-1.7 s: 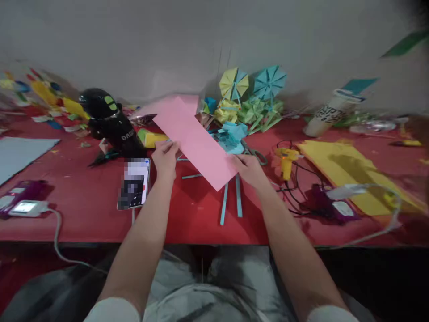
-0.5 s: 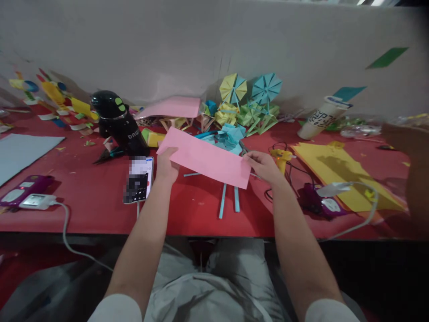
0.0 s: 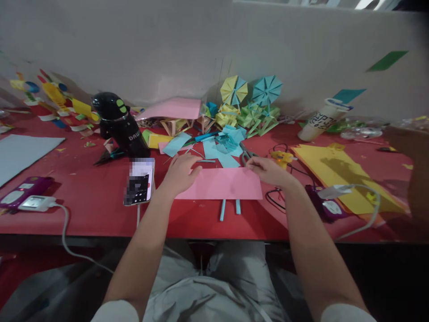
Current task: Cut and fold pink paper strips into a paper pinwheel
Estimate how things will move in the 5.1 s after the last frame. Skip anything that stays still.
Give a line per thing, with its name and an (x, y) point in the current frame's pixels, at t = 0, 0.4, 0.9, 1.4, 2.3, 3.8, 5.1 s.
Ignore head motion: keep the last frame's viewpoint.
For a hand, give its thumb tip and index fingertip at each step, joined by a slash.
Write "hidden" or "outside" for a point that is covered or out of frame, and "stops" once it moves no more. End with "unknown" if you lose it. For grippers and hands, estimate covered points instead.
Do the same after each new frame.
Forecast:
pink paper sheet: (216, 183) (213, 181) (209, 180) (205, 177) (209, 181) (228, 172) (227, 178)
left hand: (200, 167)/(204, 162) (209, 168)/(212, 171) (206, 167)/(210, 170) (201, 164)/(206, 166) (217, 165)/(219, 166) (196, 165)/(197, 165) (192, 150)/(193, 148)
right hand: (247, 166)/(247, 170) (244, 166)/(240, 166) (217, 169)/(213, 170) (246, 169)/(243, 171) (231, 166)/(226, 168) (258, 156)/(254, 156) (249, 165)/(249, 167)

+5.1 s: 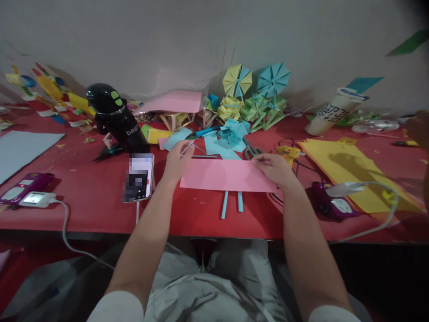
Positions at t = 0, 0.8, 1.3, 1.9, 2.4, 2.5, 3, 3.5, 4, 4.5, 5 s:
pink paper sheet: (229, 174) (223, 180) (222, 180) (223, 181) (222, 182) (221, 182) (214, 177) (212, 175) (212, 173) (216, 176) (225, 172)
left hand: (192, 146)/(193, 143) (205, 164)/(208, 168) (206, 164)/(209, 167) (209, 166)/(212, 167) (210, 165)/(212, 168) (209, 165)/(211, 168) (201, 162)/(204, 165) (199, 161)/(202, 164) (198, 160)/(202, 162) (211, 163)/(213, 163) (201, 164)/(200, 164)
right hand: (252, 161)/(252, 163) (245, 166)/(240, 164) (225, 167)/(220, 167) (219, 167)/(216, 168) (222, 168)/(220, 169) (224, 168)/(222, 170) (243, 165)/(242, 167) (254, 163)/(251, 165) (249, 155)/(247, 153) (239, 159)/(237, 161) (254, 154)/(250, 155)

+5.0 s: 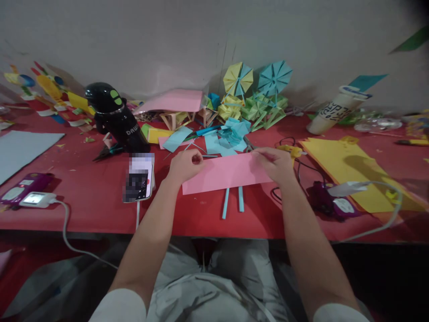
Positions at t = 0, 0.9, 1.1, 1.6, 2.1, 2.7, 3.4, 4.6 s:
pink paper sheet: (225, 172) (235, 161) (238, 147) (239, 151) (222, 167) (214, 181) (222, 197) (214, 232)
left hand: (201, 164)/(201, 164) (189, 156)/(187, 157) (194, 154)/(194, 156) (214, 149)/(210, 145) (203, 147)/(195, 144) (210, 149)/(201, 151) (212, 167)/(208, 159) (199, 178)/(201, 174)
right hand: (255, 153)/(251, 155) (270, 147)/(267, 147) (273, 145)/(271, 143) (260, 152)/(262, 151) (241, 176)/(235, 155) (231, 176)/(218, 167) (225, 172)/(222, 167) (236, 205)/(254, 214)

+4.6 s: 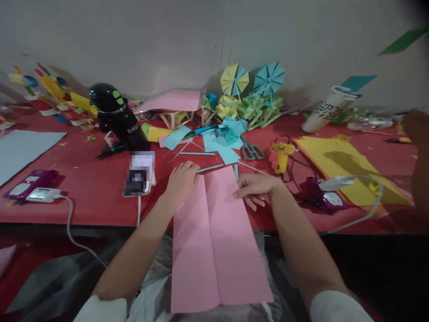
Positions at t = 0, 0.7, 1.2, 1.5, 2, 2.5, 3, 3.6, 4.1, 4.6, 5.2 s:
pink paper sheet: (210, 224) (208, 219) (207, 216) (204, 198) (206, 198) (204, 201) (205, 202) (204, 203) (205, 202) (203, 198) (203, 199)
thin folded blue paper strip: (207, 169) (202, 154) stops
left hand: (196, 174)/(199, 171) (192, 156)/(197, 154) (194, 156)/(199, 153) (197, 154)/(201, 152) (201, 167)/(207, 161) (198, 166)/(204, 161) (198, 166)/(204, 160) (199, 166)/(203, 162) (198, 166)/(204, 160) (200, 164)/(203, 164) (201, 163)/(202, 165)
right hand: (231, 198)/(249, 207) (231, 194)/(242, 204) (230, 190)/(244, 198) (224, 174)/(236, 180) (226, 157)/(230, 163) (227, 158)/(228, 163) (227, 160)/(228, 164) (228, 164)/(227, 166) (224, 161)/(232, 168) (225, 162)/(232, 169) (227, 166)/(231, 171)

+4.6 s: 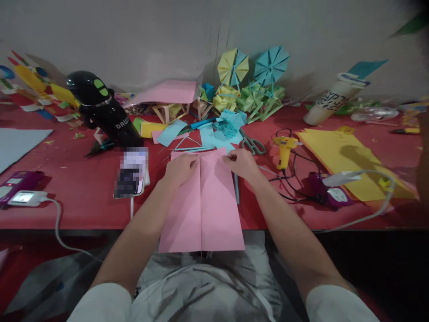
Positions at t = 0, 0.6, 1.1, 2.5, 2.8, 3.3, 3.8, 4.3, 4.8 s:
pink paper sheet: (201, 197) (200, 197) (201, 194) (202, 194) (204, 191) (202, 184) (202, 185) (200, 181) (202, 180)

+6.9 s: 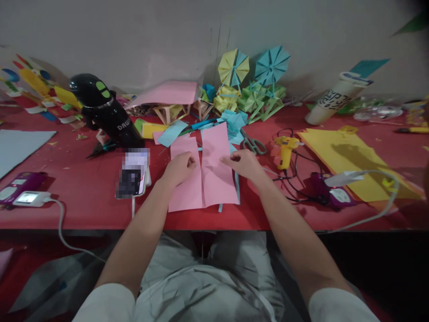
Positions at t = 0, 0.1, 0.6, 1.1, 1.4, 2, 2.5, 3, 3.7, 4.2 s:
pink paper sheet: (202, 170) (202, 168) (202, 169) (202, 166) (203, 166) (203, 162) (202, 158) (203, 156) (202, 153) (202, 153)
left hand: (195, 163)/(194, 165) (195, 162)/(195, 164) (197, 170)/(195, 169) (196, 165)/(194, 166) (202, 173)/(193, 172) (199, 167)/(193, 168) (199, 170)/(193, 167) stops

